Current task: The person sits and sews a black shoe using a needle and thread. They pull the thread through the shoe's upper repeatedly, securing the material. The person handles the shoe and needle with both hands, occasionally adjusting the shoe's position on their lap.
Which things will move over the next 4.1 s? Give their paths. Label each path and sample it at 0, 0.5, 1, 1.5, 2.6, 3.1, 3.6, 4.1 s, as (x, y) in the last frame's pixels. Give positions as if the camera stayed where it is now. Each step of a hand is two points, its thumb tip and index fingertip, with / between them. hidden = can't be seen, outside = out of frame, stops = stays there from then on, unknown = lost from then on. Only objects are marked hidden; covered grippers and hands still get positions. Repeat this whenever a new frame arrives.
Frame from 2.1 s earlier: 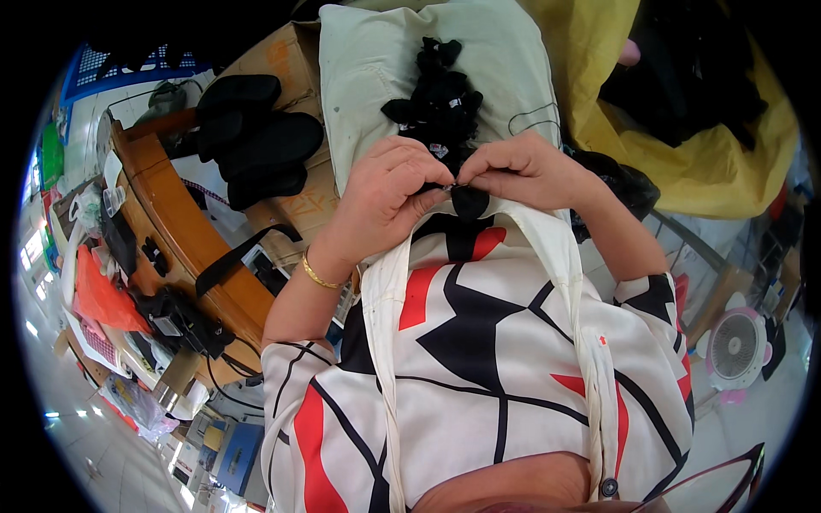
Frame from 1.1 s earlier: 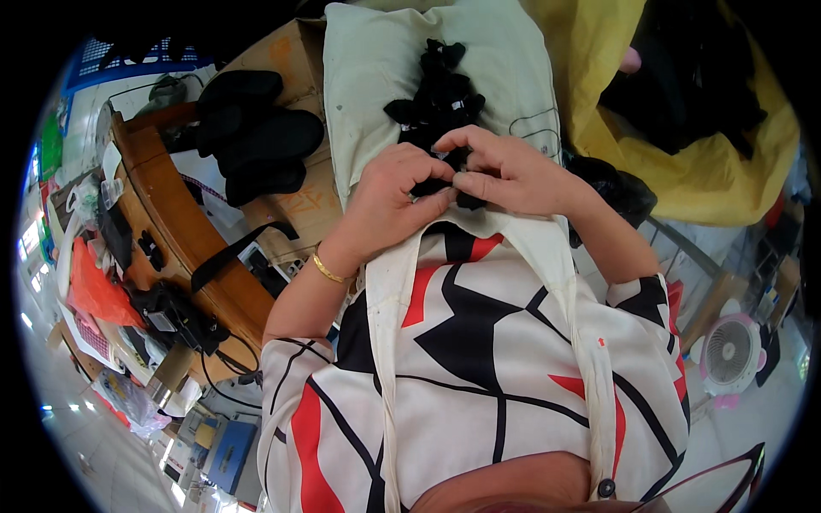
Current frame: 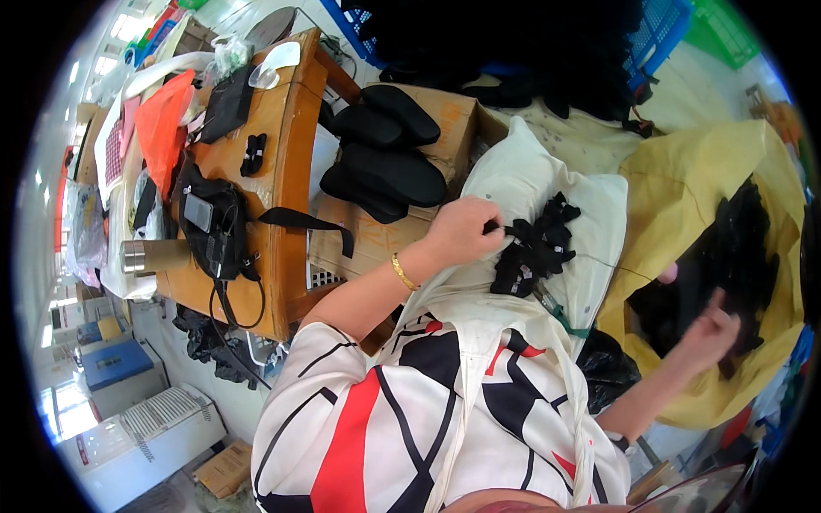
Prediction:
black cloth shoe: (395, 173) (395, 173) (386, 172) (467, 263) (483, 243) stops
black bow with rhinestone: (498, 228) (556, 243) (555, 247) (572, 262) (494, 262) stops
sewing needle with black thread: (712, 314) (560, 238) (559, 242) (585, 254) (519, 249) (507, 251) stops
left hand: (499, 232)/(495, 225) (466, 183)/(462, 180) (414, 184)/(419, 157) (490, 233)/(499, 209) (495, 245)/(503, 239) (502, 243)/(506, 237) (499, 244)/(505, 241) (502, 248)/(506, 247)
right hand: (727, 312)/(725, 325) (554, 244)/(557, 239) (555, 250)/(557, 246) (584, 259)/(581, 255) (524, 266)/(524, 259) (516, 270)/(514, 263) stops

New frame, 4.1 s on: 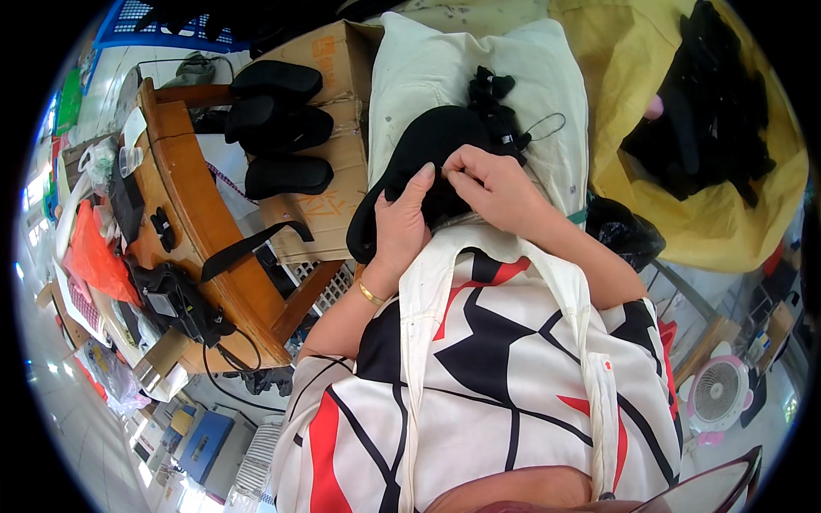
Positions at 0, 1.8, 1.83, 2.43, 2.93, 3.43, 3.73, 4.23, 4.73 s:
black cloth shoe: (421, 167) (474, 129) (482, 127) (488, 123) (492, 123) (481, 115) (482, 114) (471, 106) (455, 106)
black bow with rhinestone: (436, 190) (460, 147) (466, 147) (466, 148) (476, 156) (475, 158) (475, 158) (495, 166) (504, 158)
sewing needle with black thread: (443, 172) (776, 172) (773, 173) (751, 159) (555, 144) (495, 157) (496, 156) (500, 163) (508, 163)
left hand: (429, 170)/(437, 164) (482, 164)/(469, 146) (485, 162)/(475, 142) (489, 154)/(467, 139) (471, 145)/(477, 145) (465, 144)/(476, 147) (467, 144)/(478, 147) (481, 164)/(484, 153) (493, 166)/(496, 158)
right hand: (456, 178)/(453, 174) (779, 164)/(774, 169) (776, 166)/(770, 171) (751, 162)/(749, 159) (562, 153)/(554, 142) (513, 171)/(507, 163) (513, 171)/(505, 162) (511, 171)/(508, 171) (511, 169)/(505, 154)

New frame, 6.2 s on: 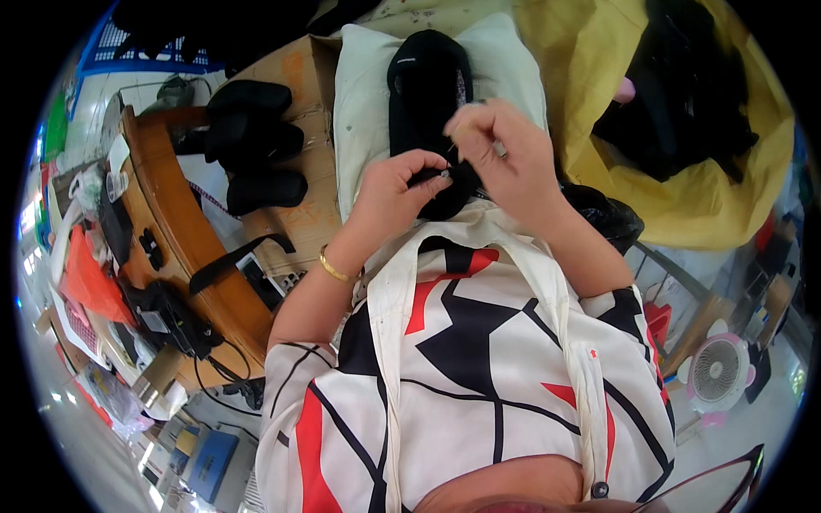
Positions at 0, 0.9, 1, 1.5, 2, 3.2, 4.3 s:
black bow with rhinestone: (444, 173) (437, 189) (435, 192) (445, 183) (442, 183) (435, 187) (436, 178)
sewing needle with black thread: (453, 141) (616, 132) (507, 143) (450, 176) (442, 174) (729, 63) (443, 176)
left hand: (440, 184)/(442, 170) (426, 196)/(436, 180) (421, 200)/(436, 186) (430, 200)/(437, 189) (430, 202)/(438, 189) (429, 190)/(434, 179) (421, 187)/(422, 177)
right hand: (461, 135)/(464, 140) (646, 123)/(641, 111) (520, 151)/(514, 142) (469, 182)/(460, 175) (455, 177)/(454, 170) (745, 56)/(738, 53) (466, 189)/(454, 180)

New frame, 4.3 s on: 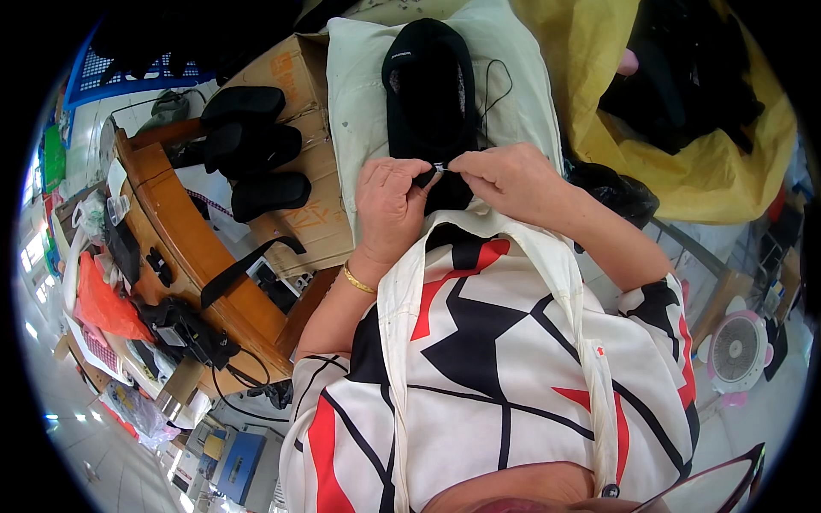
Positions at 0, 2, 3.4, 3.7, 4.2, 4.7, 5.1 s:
black cloth shoe: (431, 108) (433, 108) (430, 108) (375, 80) (409, 128) (405, 136) (405, 137)
black bow with rhinestone: (439, 168) (435, 176) (445, 162) (355, 135) (365, 108) (372, 120) (375, 120)
sewing needle with black thread: (446, 165) (708, 30) (441, 117) (566, 136) (571, 80) (364, 81) (384, 87)
left hand: (424, 179)/(424, 168) (429, 183)/(431, 169) (428, 186)/(400, 187) (300, 111)/(285, 104) (343, 68)/(317, 80) (377, 131)/(359, 131) (373, 130)/(359, 124)

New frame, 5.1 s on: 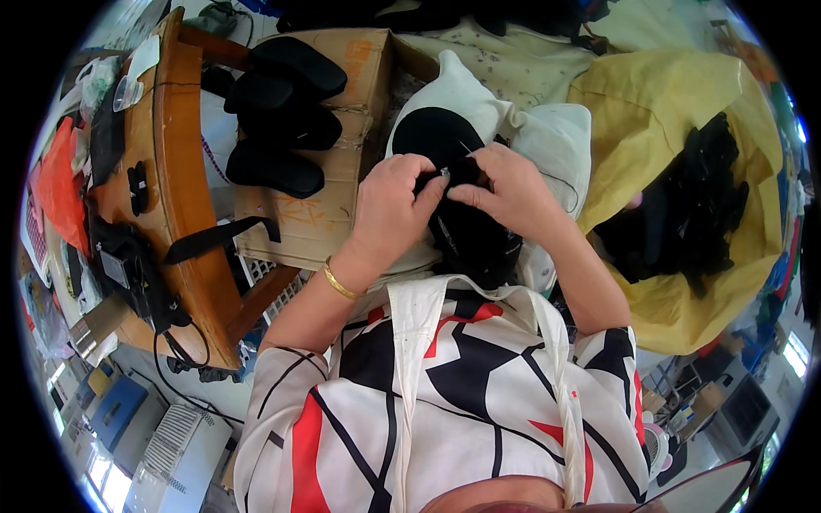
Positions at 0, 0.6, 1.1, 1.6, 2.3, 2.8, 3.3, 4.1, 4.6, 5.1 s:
black bow with rhinestone: (444, 173) (436, 168) (441, 171) (437, 171) (430, 171) (430, 171) (429, 170) (430, 172) (430, 170) (426, 163)
sewing needle with black thread: (467, 149) (485, 149) (523, 169) (619, 223) (444, 171) (441, 172) (437, 169) (439, 169) (440, 167) (437, 155)
left hand: (439, 181)/(428, 168) (429, 158)/(423, 173) (434, 164)/(424, 169) (483, 185)/(435, 162) (427, 161)/(418, 177) (427, 159)/(419, 175) stops
right hand: (460, 184)/(472, 176) (531, 122)/(518, 153) (572, 163)/(554, 186) (617, 224)/(615, 216) (463, 186)/(461, 178) (462, 189)/(458, 182) (455, 185)/(455, 177) (460, 183)/(457, 177) (455, 179)/(457, 176) (445, 162)/(450, 154)

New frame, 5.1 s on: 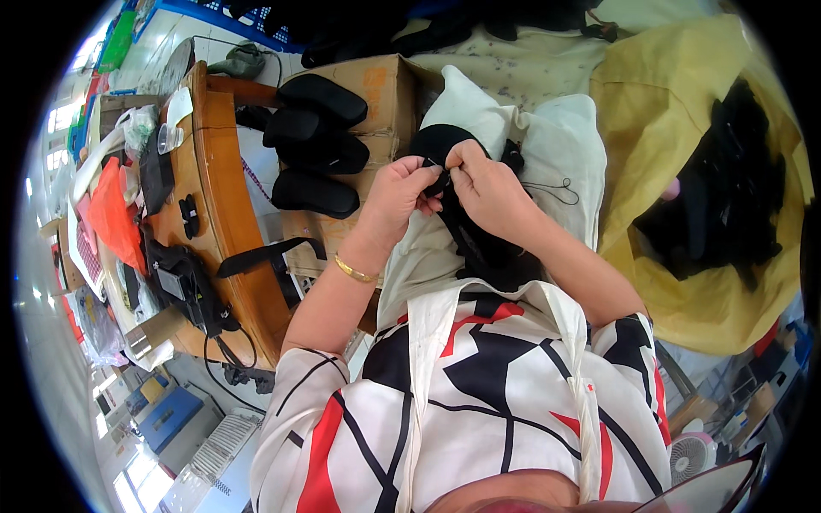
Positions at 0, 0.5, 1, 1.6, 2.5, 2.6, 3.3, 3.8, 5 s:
black cloth shoe: (472, 208) (478, 205) (482, 204) (480, 206) (473, 247) (471, 250) (487, 270) (500, 262) (494, 262)
sewing needle with black thread: (446, 167) (468, 114) (720, 164) (507, 130) (537, 226) (532, 236) (566, 271) (617, 258) (592, 235)
left hand: (436, 168)/(437, 176) (443, 170)/(437, 184) (449, 170)/(441, 186) (468, 196)/(453, 181) (478, 197)/(504, 188) (478, 201)/(505, 195) (503, 240)/(483, 253) (497, 237)/(493, 245) (481, 244)/(480, 246)
right hand: (454, 172)/(458, 165) (480, 94)/(468, 107) (736, 156)/(733, 167) (508, 125)/(503, 128) (561, 222)/(547, 252) (559, 230)/(544, 257) (549, 285)/(557, 288) (616, 263)/(617, 247) (615, 222)/(606, 222)

